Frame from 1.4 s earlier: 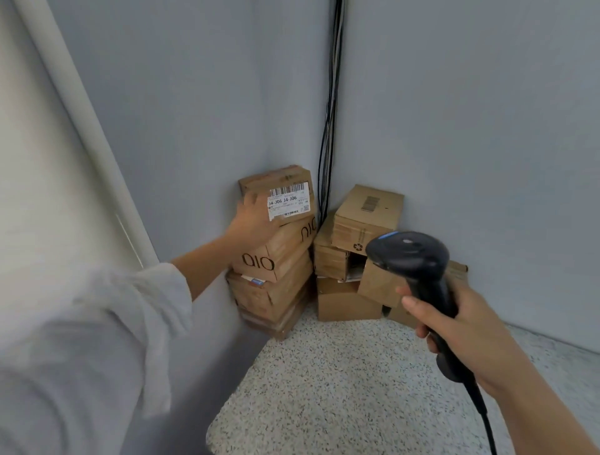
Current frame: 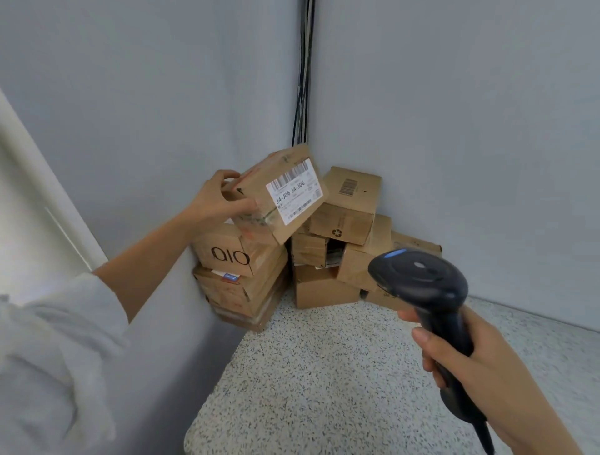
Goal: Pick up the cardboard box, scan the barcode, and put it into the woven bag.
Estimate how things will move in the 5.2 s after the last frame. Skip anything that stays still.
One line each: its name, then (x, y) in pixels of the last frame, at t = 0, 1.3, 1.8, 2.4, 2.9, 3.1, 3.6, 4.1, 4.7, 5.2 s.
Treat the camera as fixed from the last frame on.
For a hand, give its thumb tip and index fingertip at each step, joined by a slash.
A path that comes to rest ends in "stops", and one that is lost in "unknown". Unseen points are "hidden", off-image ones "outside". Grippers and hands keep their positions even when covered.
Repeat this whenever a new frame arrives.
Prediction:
black barcode scanner: (431, 300) outside outside outside hidden hidden hidden hidden hidden hidden
small cardboard box with J4-J06 label: (279, 195) (439, 327) (442, 323) outside hidden hidden hidden hidden hidden hidden
left hand: (267, 203)/(246, 177) (370, 324)/(362, 304) (378, 324)/(368, 302) (566, 408)/(519, 349) outside outside unknown
right hand: (406, 327)/(401, 312) outside outside outside unknown

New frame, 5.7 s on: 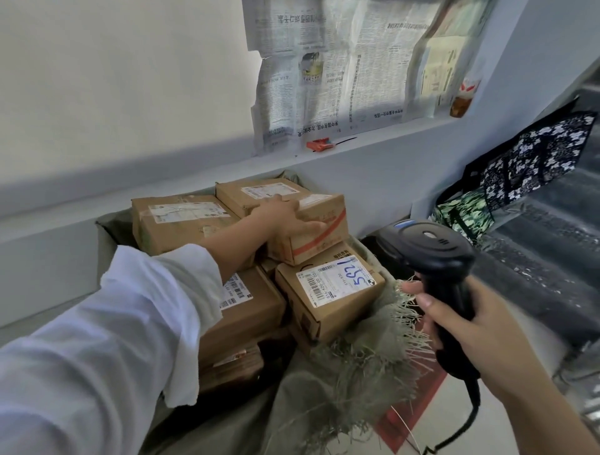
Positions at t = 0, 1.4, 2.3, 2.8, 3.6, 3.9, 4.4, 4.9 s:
black barcode scanner: (437, 267) (379, 441) hidden hidden hidden hidden hidden hidden
small cardboard box with J4-J06 label: (311, 226) (280, 326) hidden hidden hidden hidden hidden hidden
left hand: (323, 220)/(295, 206) (196, 405)/(176, 350) unknown
right hand: (414, 295)/(405, 285) outside unknown

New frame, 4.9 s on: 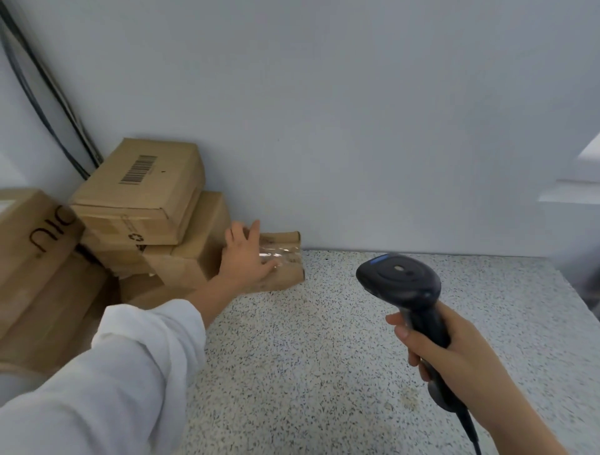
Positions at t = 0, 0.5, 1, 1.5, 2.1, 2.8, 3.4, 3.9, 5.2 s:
black barcode scanner: (412, 296) (450, 343) (495, 402) (507, 450) outside outside (498, 448) (499, 447) hidden
cardboard box with handwritten 8825 label: (272, 262) (287, 341) (294, 349) (324, 390) (326, 391) (328, 393) (346, 388) (351, 391) outside
left hand: (278, 255)/(257, 220) (322, 360)/(307, 317) (294, 360)/(269, 307) (332, 412)/(288, 361) (321, 431)/(288, 363) (330, 436)/(289, 363) (341, 442)/(304, 373) (324, 454)/(335, 350) outside
right hand: (391, 326)/(391, 318) (431, 377)/(426, 369) (487, 449)/(479, 433) outside outside outside outside outside unknown

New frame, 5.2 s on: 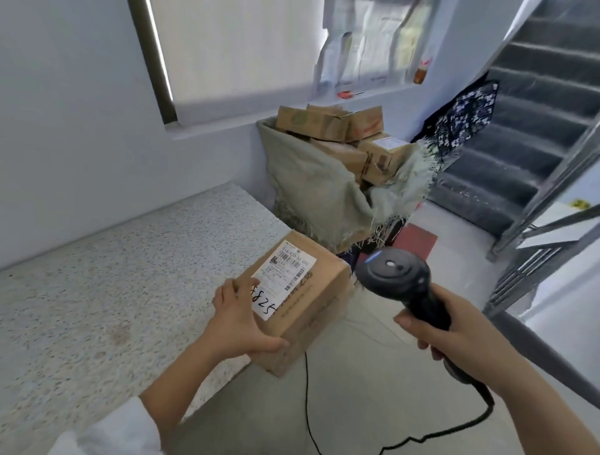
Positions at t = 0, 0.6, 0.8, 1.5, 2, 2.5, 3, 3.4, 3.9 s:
black barcode scanner: (408, 288) (461, 170) (471, 152) (478, 110) (474, 115) (457, 120) (403, 138) (340, 182) (204, 232)
cardboard box with handwritten 8825 label: (294, 298) (369, 166) (383, 144) (400, 120) (405, 117) (403, 117) (403, 117) hidden hidden
left hand: (287, 345)/(258, 277) (361, 191)/(341, 154) (380, 161)/(357, 134) (406, 126)/(383, 111) (411, 119)/(394, 116) (392, 131)/(381, 123) (347, 168)/(331, 165) (278, 236)/(253, 230) (121, 390)/(79, 396)
right hand: (395, 318)/(403, 312) (445, 192)/(451, 182) (456, 171)/(459, 166) (471, 124)/(475, 123) (468, 127)/(471, 125) (453, 132)/(454, 132) (404, 154)/(406, 150) (345, 203)/(348, 195) (218, 257)/(216, 248)

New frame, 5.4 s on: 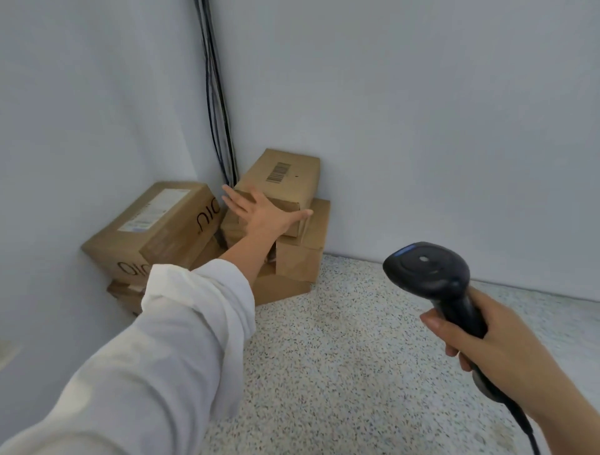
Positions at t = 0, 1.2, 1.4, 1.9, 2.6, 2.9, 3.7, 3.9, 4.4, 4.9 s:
black barcode scanner: (440, 286) (594, 339) outside outside outside outside outside outside outside outside
cardboard box with printed barcode and white label: (279, 188) (411, 252) (454, 322) (476, 420) (471, 416) (457, 399) (475, 410) (457, 396) (437, 381) (450, 382)
left hand: (311, 209)/(246, 184) (425, 293)/(367, 235) (467, 381)/(410, 306) outside/(417, 396) outside/(418, 380) (441, 394)/(402, 362) (449, 434)/(418, 382) (434, 423)/(397, 371) (446, 426)/(378, 369) (464, 436)/(397, 375)
right hand: (421, 317)/(430, 314) (567, 367)/(577, 366) outside outside outside outside outside outside outside outside

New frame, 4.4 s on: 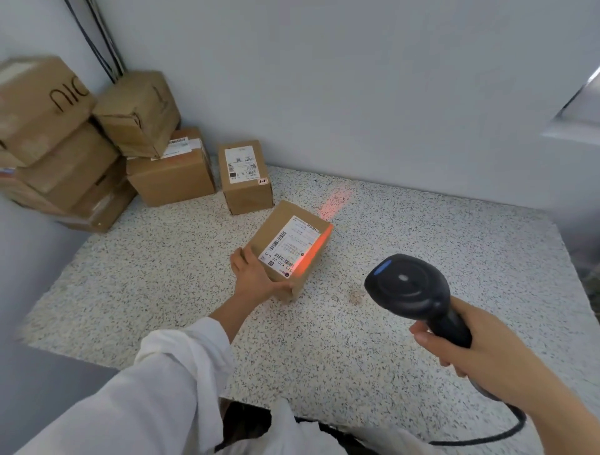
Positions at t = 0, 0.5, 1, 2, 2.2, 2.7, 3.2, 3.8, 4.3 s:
black barcode scanner: (422, 300) (409, 300) (410, 298) (425, 295) (428, 297) (454, 340) outside hidden hidden
cardboard box with printed barcode and white label: (290, 248) (297, 246) (306, 248) (306, 242) (299, 245) (308, 242) (453, 285) outside outside
left hand: (294, 282)/(246, 243) (306, 288)/(258, 245) (312, 294)/(266, 241) (318, 290)/(279, 234) (317, 285)/(273, 244) (309, 282)/(285, 238) (432, 350)/(416, 263) outside outside
right hand: (410, 336)/(417, 330) (393, 333)/(403, 331) (396, 329)/(401, 325) (408, 326)/(412, 319) (410, 327)/(412, 322) (410, 358)/(421, 363) outside unknown

